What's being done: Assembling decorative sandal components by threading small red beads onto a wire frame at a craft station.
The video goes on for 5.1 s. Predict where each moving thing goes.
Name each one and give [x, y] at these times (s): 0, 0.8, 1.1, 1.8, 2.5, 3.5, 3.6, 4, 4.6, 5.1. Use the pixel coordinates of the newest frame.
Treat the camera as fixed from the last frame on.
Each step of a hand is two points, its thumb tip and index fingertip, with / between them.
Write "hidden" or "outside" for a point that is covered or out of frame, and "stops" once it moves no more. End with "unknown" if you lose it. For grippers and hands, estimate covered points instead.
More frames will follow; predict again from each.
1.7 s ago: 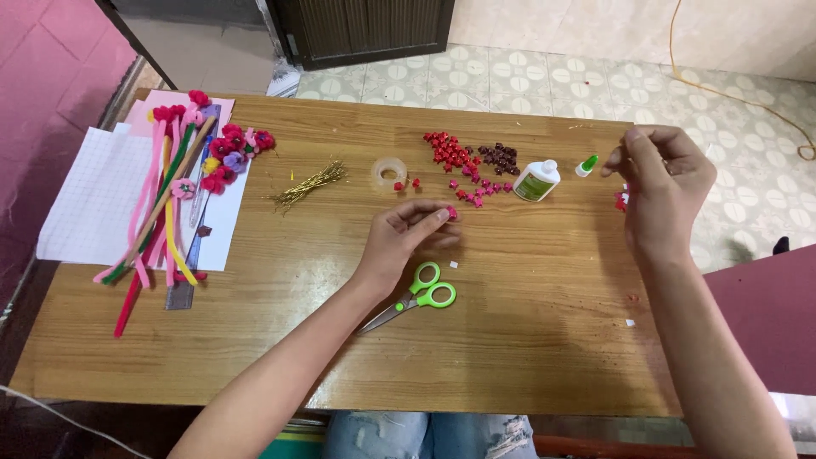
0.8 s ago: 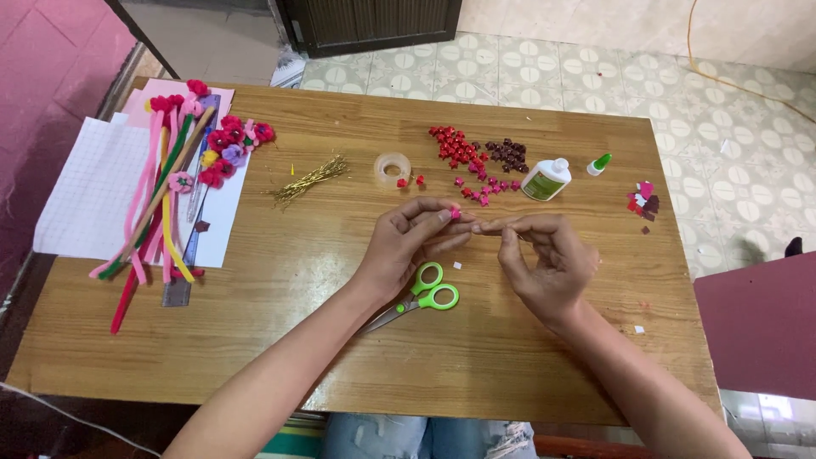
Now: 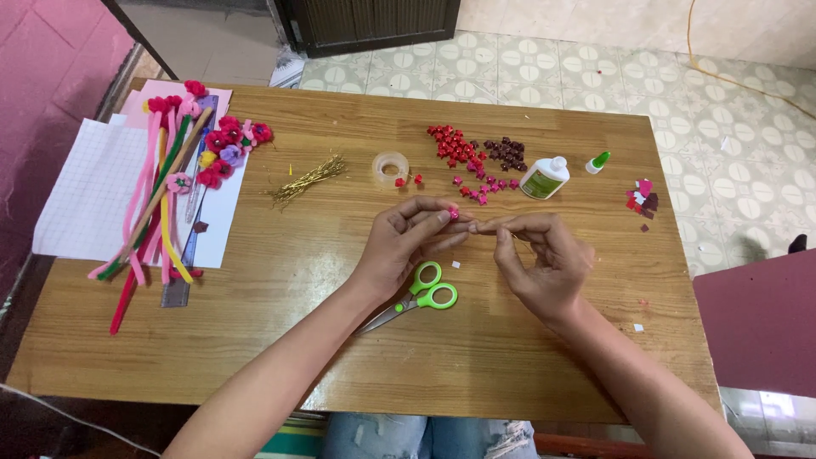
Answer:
pink star bead: [453, 214] [452, 213] [441, 197] [458, 204] [477, 213] hidden hidden hidden hidden [418, 159]
thin gold wire: [490, 229] [488, 223] [467, 209] hidden hidden hidden hidden hidden hidden hidden
left hand: [446, 217]/[454, 206] [449, 217]/[454, 203] [443, 207]/[444, 192] [455, 218]/[457, 181] [464, 236]/[473, 229] [394, 197]/[365, 140] [392, 197]/[365, 138] [396, 196]/[369, 139] [399, 197]/[372, 141] [394, 197]/[374, 143]
right hand: [502, 232]/[508, 227] [488, 221]/[490, 218] [483, 222]/[481, 219] [471, 233]/[469, 230] [490, 219]/[481, 198] [467, 152]/[476, 148] [459, 151]/[467, 149] [431, 155]/[441, 156] [420, 166]/[427, 167] [449, 167]/[449, 177]

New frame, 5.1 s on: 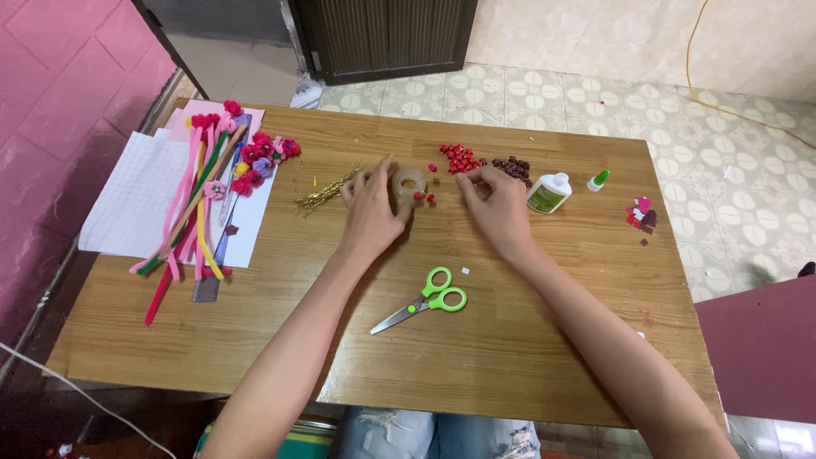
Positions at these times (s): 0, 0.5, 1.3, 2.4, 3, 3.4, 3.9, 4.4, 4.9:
thin gold wire: hidden hidden hidden hidden hidden hidden hidden [411, 67] [440, 192]
left hand: [410, 205]/[393, 156] [333, 172]/[331, 165] [343, 171]/[340, 172] [347, 180]/[342, 179] [346, 185]/[343, 184] [345, 184]/[342, 183] [345, 183]/[341, 183] [333, 160]/[334, 157] [437, 200]/[444, 188]
right hand: [461, 177]/[461, 186] [473, 198]/[490, 215] [360, 157]/[358, 156] [383, 126]/[384, 124] [381, 123]/[389, 122] [361, 163]/[367, 150] [359, 133]/[359, 144] [417, 57]/[411, 76] [447, 195]/[459, 209]

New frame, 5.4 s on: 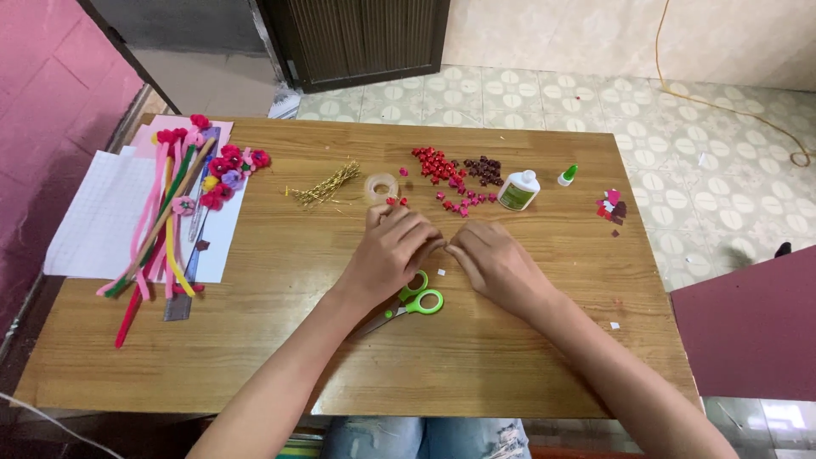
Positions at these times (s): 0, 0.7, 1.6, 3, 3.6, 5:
thin gold wire: [445, 245] [451, 247] hidden [469, 243] [468, 249] [466, 253]
left hand: [440, 238]/[435, 240] [451, 242]/[443, 248] [436, 236]/[439, 237] [451, 242]/[455, 230] [453, 250]/[458, 238] [454, 254]/[457, 241]
right hand: [453, 246]/[459, 252] [457, 252]/[454, 249] [483, 239]/[480, 237] [469, 247]/[471, 239] [468, 250]/[464, 246] [467, 258]/[465, 252]

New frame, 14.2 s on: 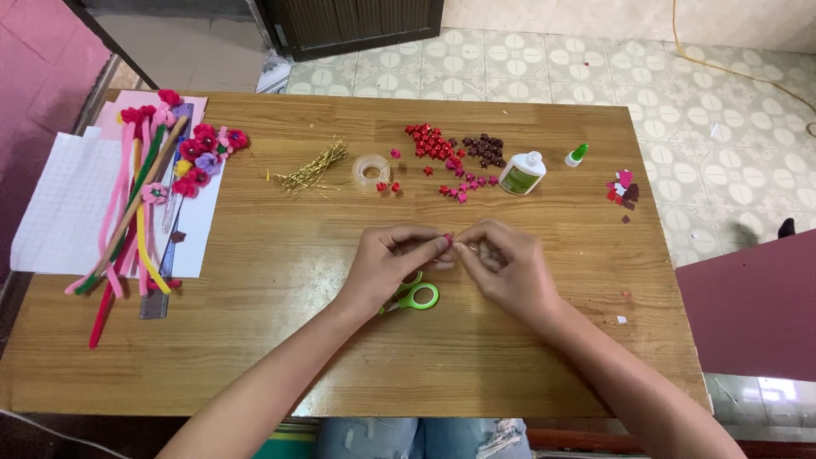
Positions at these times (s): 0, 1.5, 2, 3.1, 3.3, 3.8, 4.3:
pink star bead: [447, 238] [449, 240] [449, 243] [441, 230] [441, 228] [449, 239] [436, 225]
thin gold wire: [458, 244] [458, 245] hidden [453, 236] [457, 233] [462, 240] [464, 225]
left hand: [448, 246]/[450, 232] [444, 246]/[452, 236] [444, 247]/[450, 237] [442, 240]/[446, 226] [438, 235]/[443, 222] [447, 249]/[450, 234] [433, 231]/[436, 219]
right hand: [460, 246]/[456, 242] [456, 249]/[453, 239] [460, 256]/[456, 249] [457, 242]/[454, 228] [461, 237]/[459, 227] [462, 239]/[461, 235] [468, 224]/[469, 221]

